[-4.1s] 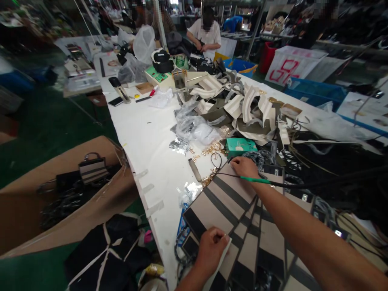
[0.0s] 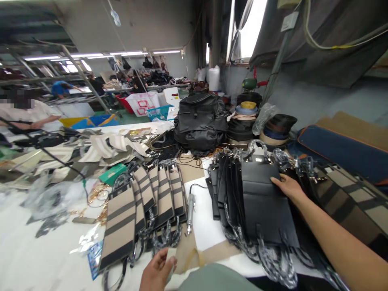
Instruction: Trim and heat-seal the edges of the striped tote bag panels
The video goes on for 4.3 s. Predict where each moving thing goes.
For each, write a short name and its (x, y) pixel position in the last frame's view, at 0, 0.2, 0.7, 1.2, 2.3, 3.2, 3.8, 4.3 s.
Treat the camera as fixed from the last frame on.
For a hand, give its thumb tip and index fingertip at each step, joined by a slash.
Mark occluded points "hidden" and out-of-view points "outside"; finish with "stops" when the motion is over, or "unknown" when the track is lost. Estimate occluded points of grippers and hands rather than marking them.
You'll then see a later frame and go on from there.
beige and black striped tote bag panel: (267, 202) (265, 214) (242, 209) hidden hidden hidden hidden hidden
cream tape strip: hidden (169, 254) (159, 254) (144, 238) (128, 241) (119, 234) (119, 228) (116, 233)
right hand: (272, 178)/(276, 175) (256, 184)/(261, 177) (159, 249)/(159, 255) (147, 233)/(149, 236) (129, 189)/(132, 188) (118, 227)/(123, 227) (119, 225)/(117, 226) (115, 220)/(119, 221)

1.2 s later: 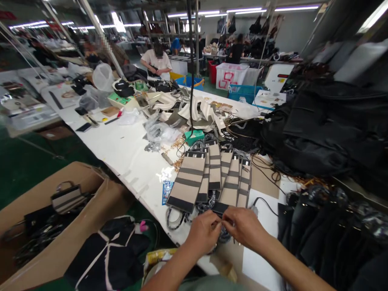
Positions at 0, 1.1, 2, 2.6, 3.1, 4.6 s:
cream tape strip: (219, 223) (192, 199) (192, 192) (195, 188) (190, 189) (186, 196)
left hand: (219, 224)/(220, 229) (194, 193)/(194, 191) (195, 190)/(192, 196) (195, 191)/(196, 195) (190, 187)/(191, 193) (186, 186)/(187, 196)
right hand: (226, 223)/(224, 225) (202, 155)/(204, 155) (194, 187)/(196, 189) (196, 187)/(193, 185) (192, 178)/(194, 180) (187, 178)/(188, 177)

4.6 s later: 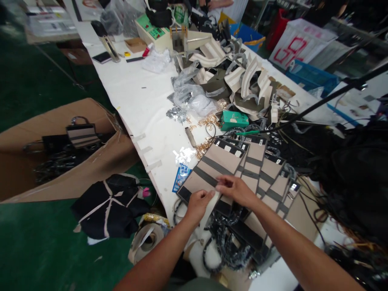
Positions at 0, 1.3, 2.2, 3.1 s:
right hand: (220, 183)/(219, 179) (220, 166)/(219, 170) (217, 141)/(218, 142) (215, 141)/(217, 142)

